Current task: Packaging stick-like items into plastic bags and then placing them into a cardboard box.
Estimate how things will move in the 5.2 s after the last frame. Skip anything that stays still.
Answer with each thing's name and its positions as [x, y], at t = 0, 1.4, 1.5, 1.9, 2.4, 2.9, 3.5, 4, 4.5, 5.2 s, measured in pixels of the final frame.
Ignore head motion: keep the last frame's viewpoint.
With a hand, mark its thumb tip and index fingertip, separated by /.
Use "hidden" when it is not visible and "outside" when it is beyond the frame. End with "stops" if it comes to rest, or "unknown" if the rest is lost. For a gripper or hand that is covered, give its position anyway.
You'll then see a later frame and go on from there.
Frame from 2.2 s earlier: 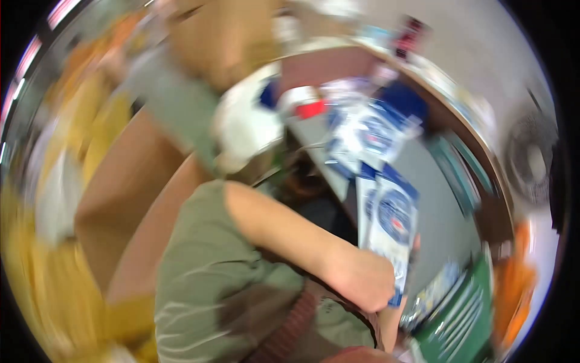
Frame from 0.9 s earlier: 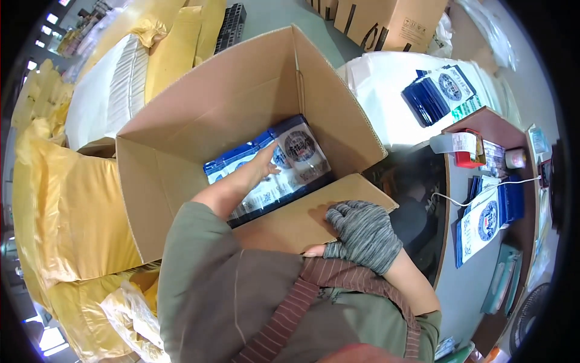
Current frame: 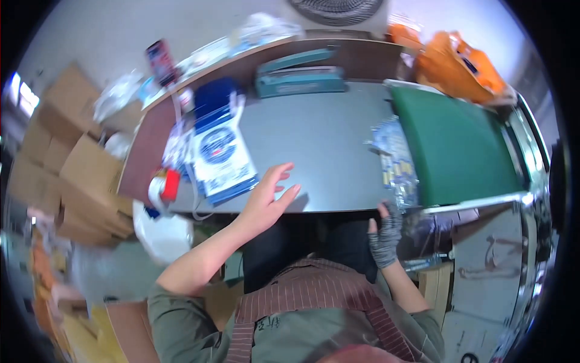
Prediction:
bundle of wrapped chopsticks: [395, 163] [383, 144] [379, 143] [377, 139] [360, 143] [343, 144] [320, 126] [284, 203] [282, 206] [304, 218]
blue-and-white plastic bag: [222, 156] [222, 156] [222, 156] [222, 156] [222, 156] [222, 156] [222, 156] [222, 156] [218, 161] [276, 163]
left hand: [299, 190]/[293, 166] [377, 144]/[366, 128] [375, 139]/[364, 124] [375, 138]/[364, 116] [375, 128]/[361, 108] [352, 121]/[337, 123] [342, 166]/[329, 124] [269, 197]/[265, 189] [230, 205]/[230, 193] [296, 190]/[298, 175]
right hand: [371, 221]/[378, 206] [409, 154]/[422, 146] [396, 153]/[406, 142] [415, 149]/[428, 147] [425, 146]/[439, 154] [354, 132]/[359, 130] [314, 145]/[333, 99] [295, 176]/[295, 179] [293, 178]/[292, 181] [297, 186]/[298, 183]

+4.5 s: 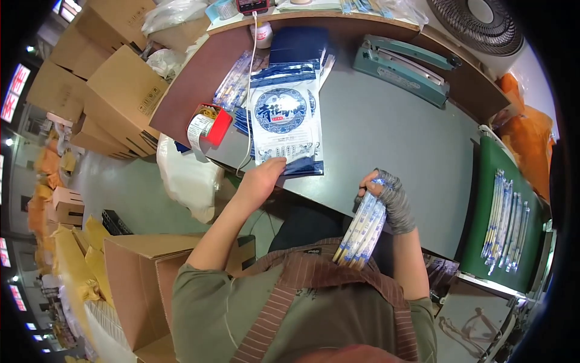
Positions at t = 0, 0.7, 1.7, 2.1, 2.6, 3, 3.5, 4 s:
bundle of wrapped chopsticks: [362, 227] [361, 233] [351, 247] hidden hidden hidden hidden hidden
blue-and-white plastic bag: [285, 120] [349, 148] [375, 182] [430, 149] [385, 108] [361, 130] stops
bundle of wrapped chopsticks: hidden [454, 206] [454, 206] [454, 206] [454, 206] [454, 206] [447, 200] [446, 157]
left hand: [280, 174]/[286, 161] [358, 186]/[366, 171] [337, 229]/[337, 221] [427, 96]/[428, 89] [369, 145]/[379, 139] [422, 196]/[423, 172] [424, 171]/[419, 136] [451, 163]/[433, 132]
right hand: [371, 184]/[366, 185] [367, 189]/[365, 184] [376, 239]/[379, 222] [497, 151]/[483, 121] [499, 149]/[496, 135] [463, 207]/[478, 197] [465, 190]/[479, 199] [430, 146]/[420, 141]

